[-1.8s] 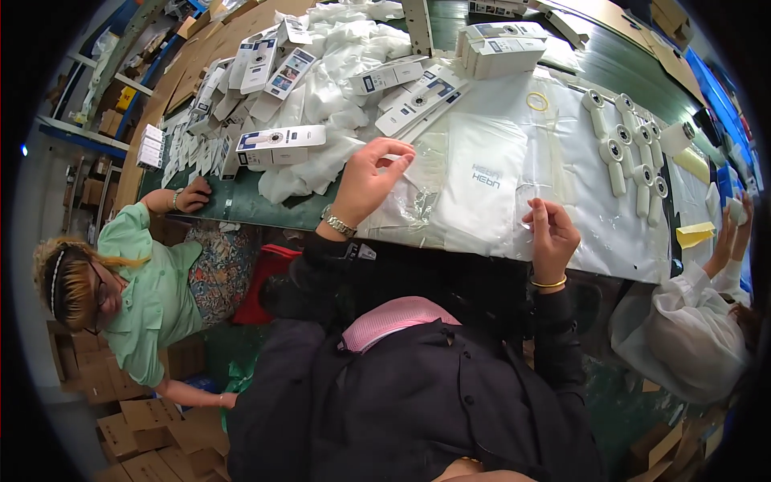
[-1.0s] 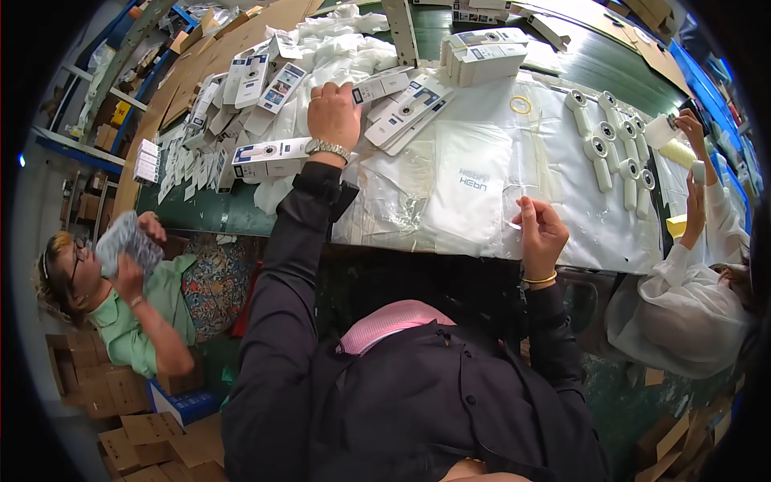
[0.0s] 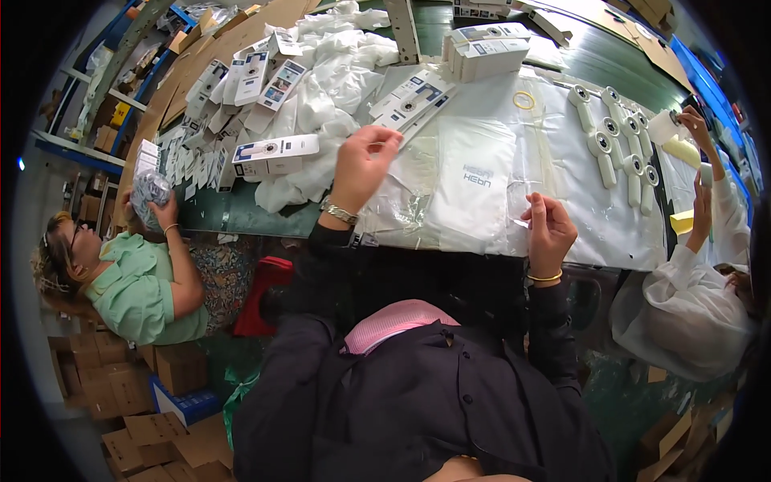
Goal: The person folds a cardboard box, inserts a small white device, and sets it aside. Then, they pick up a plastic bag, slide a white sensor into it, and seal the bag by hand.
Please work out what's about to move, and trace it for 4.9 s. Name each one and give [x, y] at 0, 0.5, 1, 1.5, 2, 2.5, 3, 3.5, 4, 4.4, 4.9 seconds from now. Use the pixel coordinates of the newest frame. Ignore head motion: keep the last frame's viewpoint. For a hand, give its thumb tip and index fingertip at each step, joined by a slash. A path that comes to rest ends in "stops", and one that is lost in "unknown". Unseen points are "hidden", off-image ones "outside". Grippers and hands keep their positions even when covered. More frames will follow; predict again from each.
stack of flat printed cartons: [412, 106] [411, 103] [413, 103] [409, 106] [410, 101] [395, 106] stops
small white handheld fan: [605, 158] [605, 158] [605, 158] [605, 158] [605, 158] [605, 158] [604, 158] [590, 162] [465, 239] [482, 209] [517, 223]
left hand: [388, 134]/[390, 133] [399, 125]/[396, 111] [395, 129]/[393, 123] [379, 122]/[378, 111] [407, 134]/[417, 113] [426, 153]/[437, 133] [437, 209]/[441, 195] [434, 202]/[436, 190] [437, 226]/[464, 227] [462, 216]/[474, 193] [458, 228]/[466, 214]
right hand: [535, 196]/[529, 196] [540, 194]/[533, 194] [541, 196]/[534, 194] [528, 192]/[523, 194] [527, 193]/[523, 193] [528, 193]/[524, 194] [600, 164]/[605, 162] [591, 174]/[595, 174] [485, 239]/[489, 201] [471, 241]/[494, 194] [519, 250]/[528, 216]

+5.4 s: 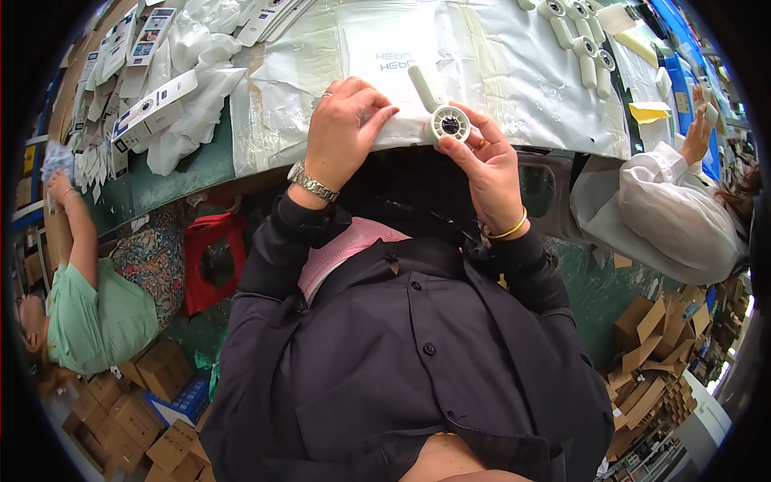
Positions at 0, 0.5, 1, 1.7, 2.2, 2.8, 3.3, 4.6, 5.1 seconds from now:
small white handheld fan: [438, 107] [430, 148] [424, 141] [417, 129] [407, 124] [405, 76] [401, 63] [410, 77] [403, 82]
frosted plastic bag with logo: [394, 69] [393, 69] [389, 68] [393, 75] [401, 83] [406, 84] [404, 85] [417, 103] [410, 101]
left hand: [395, 113]/[385, 106] [389, 98]/[377, 101] [393, 99]/[385, 99] [374, 110]/[374, 102] [391, 124]/[402, 114] [392, 137]/[402, 132] [372, 144]/[376, 150] [377, 138]/[378, 153] [380, 141]/[382, 158]
right hand: [447, 139]/[451, 105] [444, 173]/[442, 138] [433, 167]/[442, 121] [427, 144]/[421, 122] [415, 149]/[431, 115] [427, 100]/[444, 67] [441, 132]/[446, 124] [458, 156]/[457, 167] [413, 160]/[422, 158]

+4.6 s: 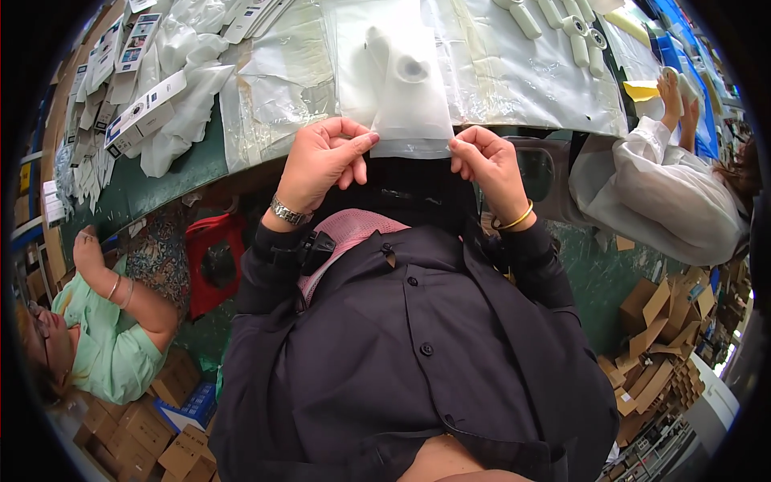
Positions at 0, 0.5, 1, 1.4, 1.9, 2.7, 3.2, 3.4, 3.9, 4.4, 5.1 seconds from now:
small white handheld fan: [398, 60] [393, 63] [396, 63] [394, 62] [392, 70] [390, 85] [382, 87] [389, 67] [286, 34] [158, 87] hidden
frosted plastic bag with logo: [407, 88] [401, 85] [401, 77] [390, 83] [393, 94] [395, 88] [388, 90] [396, 71] [289, 37] [160, 90] hidden
left hand: [369, 125]/[372, 141] [372, 128]/[375, 145] [373, 131]/[378, 145] [368, 130]/[370, 145] [339, 123]/[350, 105] [374, 75]/[357, 95] [403, 85]/[374, 63] [418, 93]/[386, 50] [283, 61]/[281, 42] [180, 98]/[170, 77] [369, 126]/[374, 99]
right hand: [453, 139]/[452, 150] [406, 144]/[416, 141] [381, 149]/[390, 139] [452, 139]/[458, 135] [447, 146]/[445, 114] [429, 74]/[445, 98] [429, 74]/[441, 72] [446, 70]/[453, 67] [443, 71]/[448, 69] [449, 101]/[453, 91] outside/[510, 1]

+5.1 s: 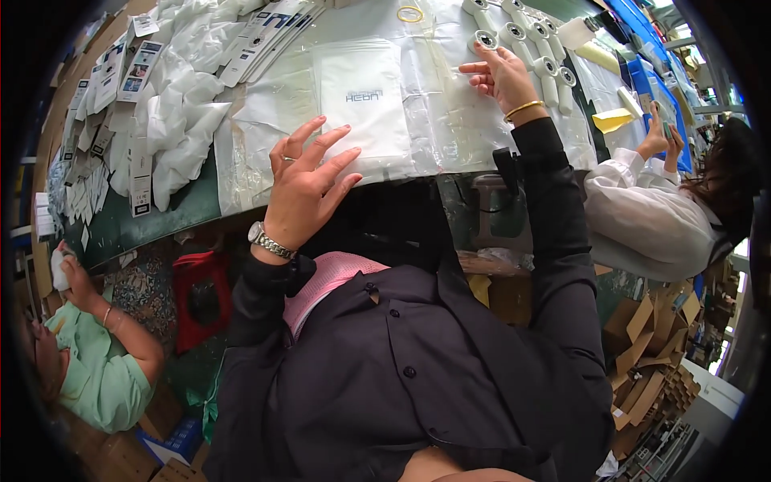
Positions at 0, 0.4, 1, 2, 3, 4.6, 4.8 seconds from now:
small white handheld fan: [490, 52] [471, 80] [389, 156] [384, 192] [388, 158] [383, 106] [382, 106]
frosted plastic bag with logo: [364, 102] [364, 102] [364, 102] [366, 112] [378, 105] [376, 116] [375, 116]
left hand: [351, 176]/[356, 150] [351, 168]/[355, 144] [360, 156]/[359, 141] [360, 139]/[353, 141] [368, 159]/[367, 157] [351, 172]/[353, 187] [354, 172]/[354, 187]
right hand: [476, 40]/[484, 44] [447, 81]/[462, 69] [398, 189]/[400, 151] [398, 221]/[389, 179] [387, 180]/[402, 132] [358, 191]/[367, 180] [359, 190]/[368, 181]

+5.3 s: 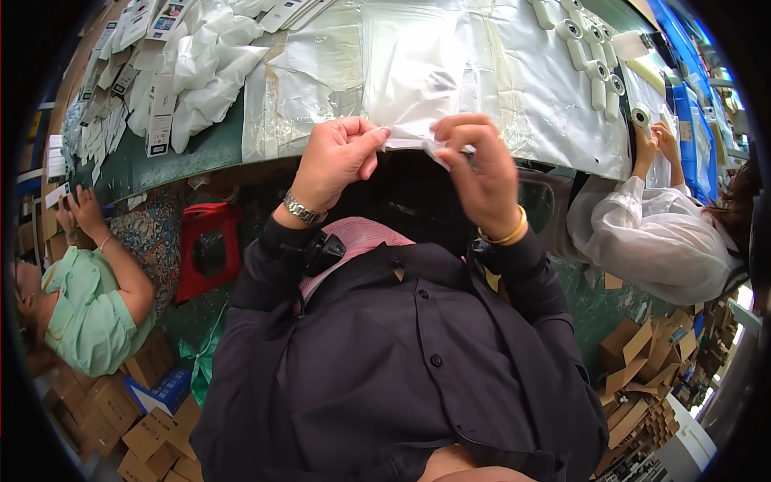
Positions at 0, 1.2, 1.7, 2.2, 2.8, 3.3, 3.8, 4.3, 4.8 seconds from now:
small white handheld fan: [435, 69] [422, 93] [419, 98] [411, 83] [205, 27] hidden hidden hidden hidden
small white handheld fan: [598, 82] [598, 82] [598, 82] [598, 82] [598, 82] [598, 82] [578, 90] [535, 87] [502, 111]
frosted plastic bag with logo: [418, 82] [422, 93] [416, 98] [413, 79] [206, 26] [195, 50] stops
left hand: [384, 129]/[382, 144] [401, 95]/[390, 106] [401, 84]/[382, 76] [400, 88]/[388, 70] [203, 42]/[189, 36] [233, 68]/[214, 54] [377, 135]/[386, 115] [387, 133]/[389, 113] [399, 127]/[394, 120]
right hand: [433, 152]/[445, 147] [453, 102]/[463, 120] [449, 104]/[464, 124] [456, 101]/[467, 120] [459, 99]/[470, 120] [532, 83]/[544, 76] [568, 104]/[581, 90] [546, 93]/[534, 62] [501, 140]/[508, 108]

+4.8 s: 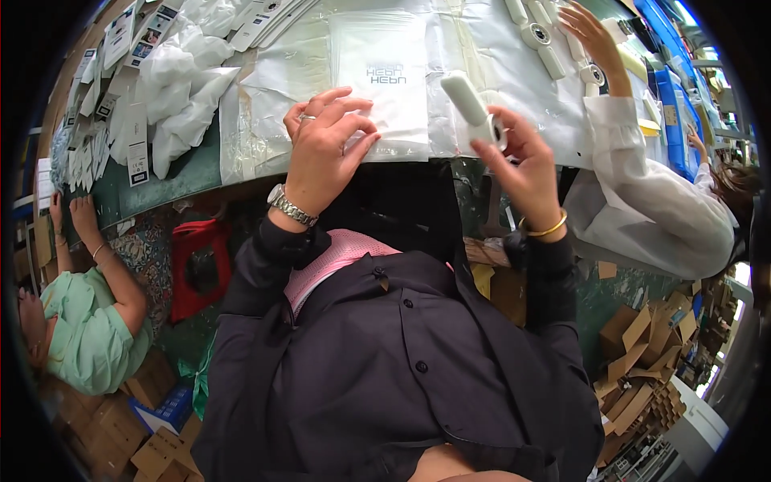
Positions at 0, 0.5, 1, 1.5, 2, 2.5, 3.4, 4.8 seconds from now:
small white handheld fan: [476, 113] [420, 147] [423, 153] [419, 166] [406, 138] [386, 132] [387, 74] [372, 89]
frosted plastic bag with logo: [385, 84] [385, 84] [384, 86] [384, 90] [382, 100] [382, 89] [389, 98] [379, 106]
left hand: [373, 138]/[368, 131] [380, 129]/[370, 125] [380, 129]/[369, 126] [385, 122]/[375, 118] [370, 137]/[355, 107] [371, 149]/[384, 142] [354, 145]/[356, 153] [339, 145]/[345, 161]
right hand: [478, 143]/[483, 109] [418, 175]/[425, 141] [421, 181]/[431, 147] [406, 189]/[430, 141] [395, 156]/[425, 115] [397, 158]/[410, 119] [429, 161]/[428, 141] [489, 152]/[483, 157]

